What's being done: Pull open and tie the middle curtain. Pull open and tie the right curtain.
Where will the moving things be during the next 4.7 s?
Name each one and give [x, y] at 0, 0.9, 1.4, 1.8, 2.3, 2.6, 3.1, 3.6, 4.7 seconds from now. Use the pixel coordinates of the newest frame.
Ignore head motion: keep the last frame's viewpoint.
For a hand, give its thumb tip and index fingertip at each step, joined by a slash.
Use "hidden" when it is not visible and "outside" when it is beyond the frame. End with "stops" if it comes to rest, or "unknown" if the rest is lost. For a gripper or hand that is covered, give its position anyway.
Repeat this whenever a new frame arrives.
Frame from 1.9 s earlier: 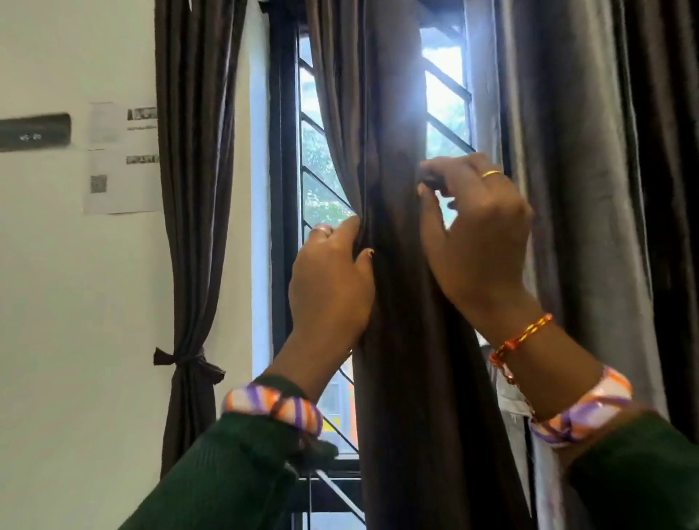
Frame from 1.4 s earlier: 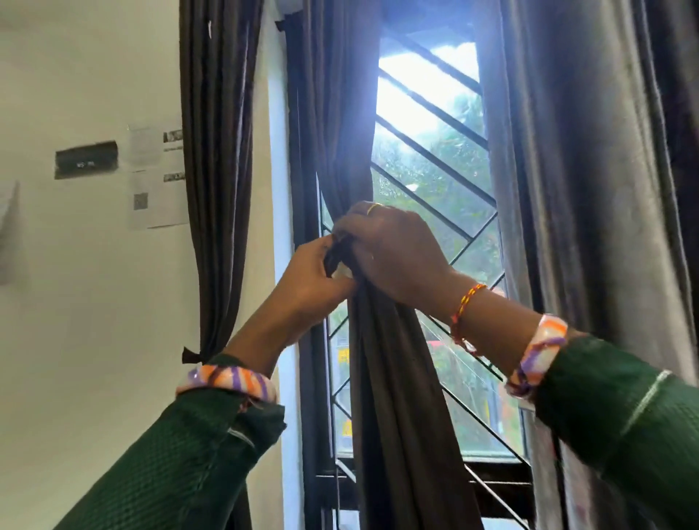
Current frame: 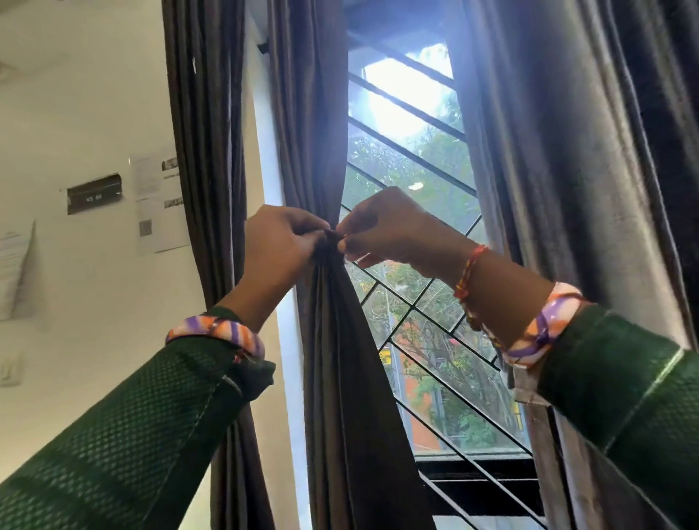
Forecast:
dark brown curtain with tie: [325, 262] [295, 263] [288, 275] [295, 266] [308, 249] [304, 224] [315, 161] [328, 125] [328, 125]
grey curtain with tie: [568, 219] [568, 219] [568, 219] [568, 219] [568, 219] [568, 219] [568, 219] [568, 219] [571, 122]
left hand: [322, 226]/[326, 219] [280, 243]/[273, 227] [309, 233]/[301, 235] [308, 229]/[303, 255] [286, 238]/[287, 250] [261, 246]/[265, 261] [271, 259]/[270, 258] [368, 229]/[358, 238] [539, 169]/[495, 150]
right hand: [346, 248]/[342, 240] [299, 223]/[302, 214] [310, 240]/[303, 242] [300, 226]/[301, 231] [311, 259]/[323, 241] [325, 269]/[330, 250] [302, 265]/[299, 260] [397, 194]/[393, 196] [631, 158]/[637, 127]

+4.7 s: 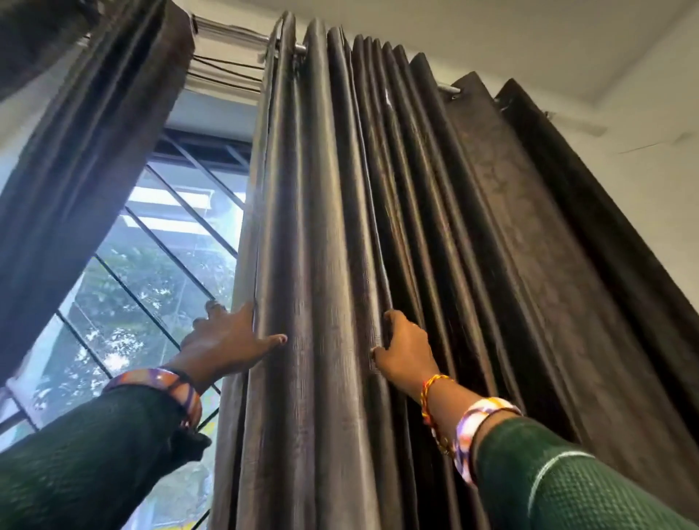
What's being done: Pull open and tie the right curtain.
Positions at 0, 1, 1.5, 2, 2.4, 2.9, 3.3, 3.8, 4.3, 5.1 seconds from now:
grey curtain with tie: [311, 295] [255, 268] outside outside outside outside [153, 280] [195, 407] [193, 491] outside
left hand: [285, 338]/[253, 303] [265, 318]/[261, 330] [66, 268]/[74, 233] outside outside [84, 297]/[105, 295] [173, 334]/[172, 279] [91, 513]/[117, 468] outside outside
right hand: [374, 348]/[384, 316] [274, 316]/[288, 281] [75, 272]/[102, 193] outside outside [86, 315]/[127, 247] [261, 358]/[268, 285] outside/[218, 435] outside outside

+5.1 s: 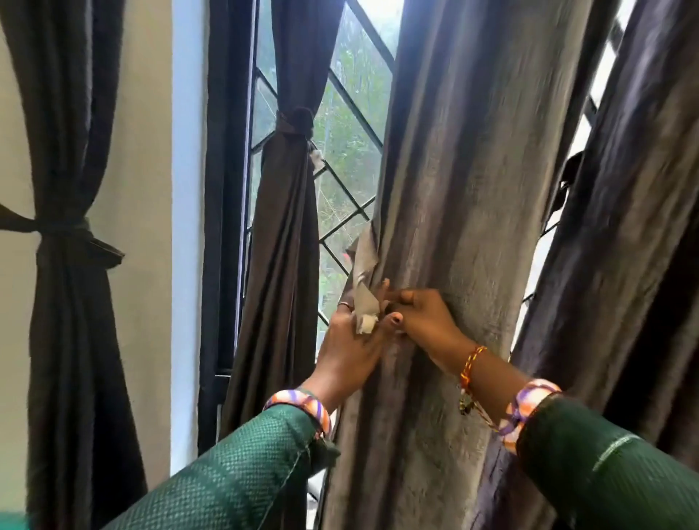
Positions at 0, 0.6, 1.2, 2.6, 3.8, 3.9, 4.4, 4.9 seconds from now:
grey curtain with tie: [459, 262] [496, 264] [480, 269] [488, 302] [455, 290] [454, 291] [493, 306] [495, 329]
left hand: [398, 312]/[389, 283] [410, 289]/[424, 295] [403, 316]/[407, 276] [423, 346]/[409, 366] [390, 347]/[380, 351] [394, 348]/[384, 351] [397, 354]/[395, 368] [422, 354]/[431, 398]
right hand: [382, 307]/[368, 305] [426, 305]/[422, 302] [426, 310]/[451, 292] [469, 373]/[474, 302] [473, 347]/[482, 333] [469, 360]/[471, 336] [391, 398]/[436, 338] [393, 437]/[385, 381]

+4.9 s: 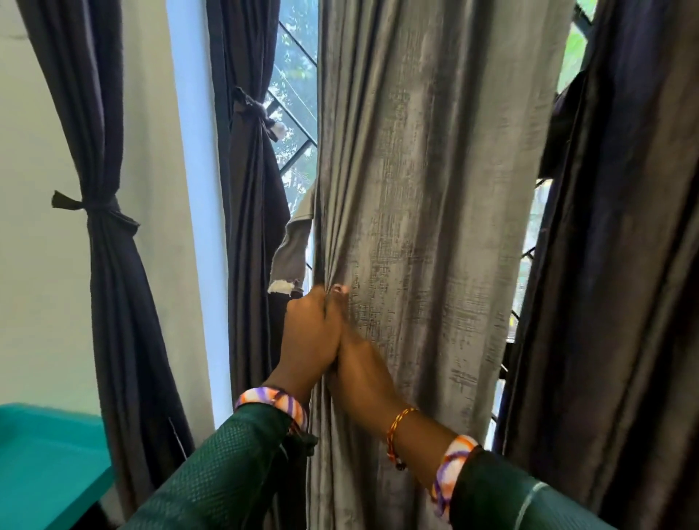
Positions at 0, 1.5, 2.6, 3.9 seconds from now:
grey curtain with tie: [415, 262] [410, 250] [367, 228] [450, 200]
left hand: [340, 283]/[335, 313] [380, 295]/[380, 308] [348, 231]/[348, 198] [406, 189]/[420, 180]
right hand: [325, 352]/[324, 310] [364, 388]/[360, 357] [363, 250]/[352, 231] [428, 191]/[461, 259]

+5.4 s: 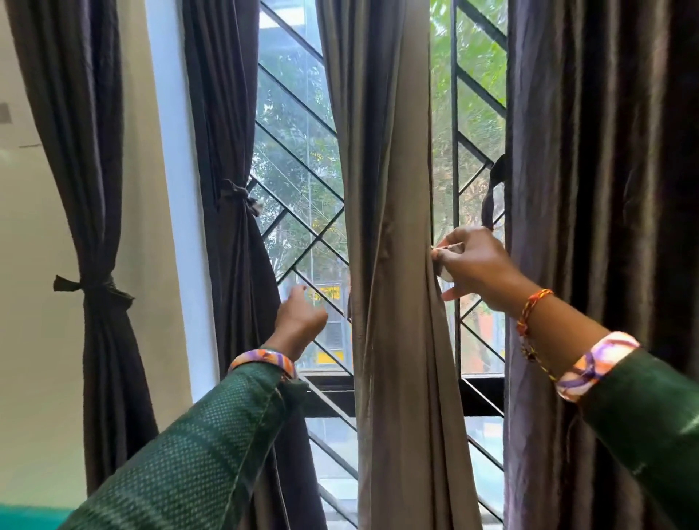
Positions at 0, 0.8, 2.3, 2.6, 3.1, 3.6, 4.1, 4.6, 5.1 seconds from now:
grey curtain with tie: [391, 262] [344, 258] [357, 262] [341, 271] [322, 273] [330, 267] [337, 249] [351, 249] [355, 265]
left hand: [318, 319]/[306, 286] [304, 259]/[294, 264] [374, 264]/[355, 262] [350, 259]/[336, 257] [335, 269]/[329, 259] [344, 256]/[331, 252] [349, 231]/[346, 237] [358, 223]/[356, 243] [361, 220]/[341, 259]
right hand: [431, 249]/[434, 252] [364, 256]/[329, 241] [370, 235]/[369, 238] [357, 235]/[357, 241] [365, 239]/[362, 246] [351, 228]/[346, 239] [346, 258]/[338, 216] [363, 247]/[363, 241] [349, 282]/[362, 269]

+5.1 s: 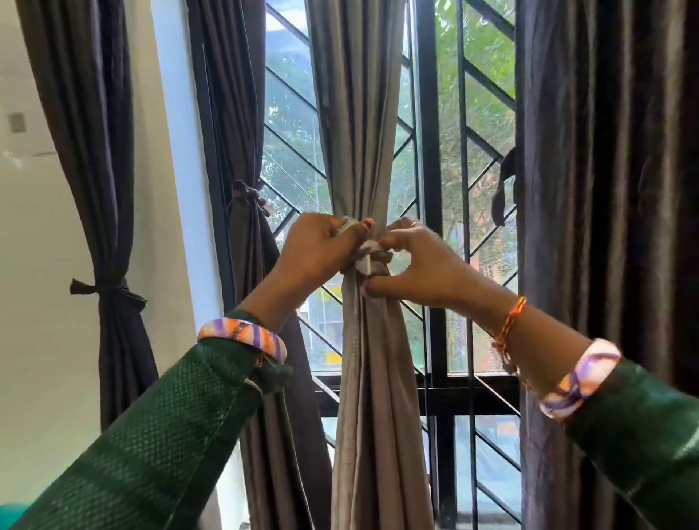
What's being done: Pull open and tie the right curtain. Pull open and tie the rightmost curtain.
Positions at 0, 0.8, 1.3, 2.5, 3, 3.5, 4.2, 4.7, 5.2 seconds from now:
grey curtain with tie: [366, 262] [302, 248] [305, 207] outside outside outside outside outside hidden
dark brown pleated curtain: [612, 240] [612, 240] [612, 240] [636, 5] outside outside outside stops
left hand: [371, 216]/[352, 257] [281, 229]/[280, 242] [301, 244]/[301, 243] [626, 18]/outside outside outside outside outside outside
right hand: [360, 280]/[373, 267] [336, 264]/[343, 267] [366, 277]/[357, 281] outside [607, 28]/[587, 29] outside outside outside outside

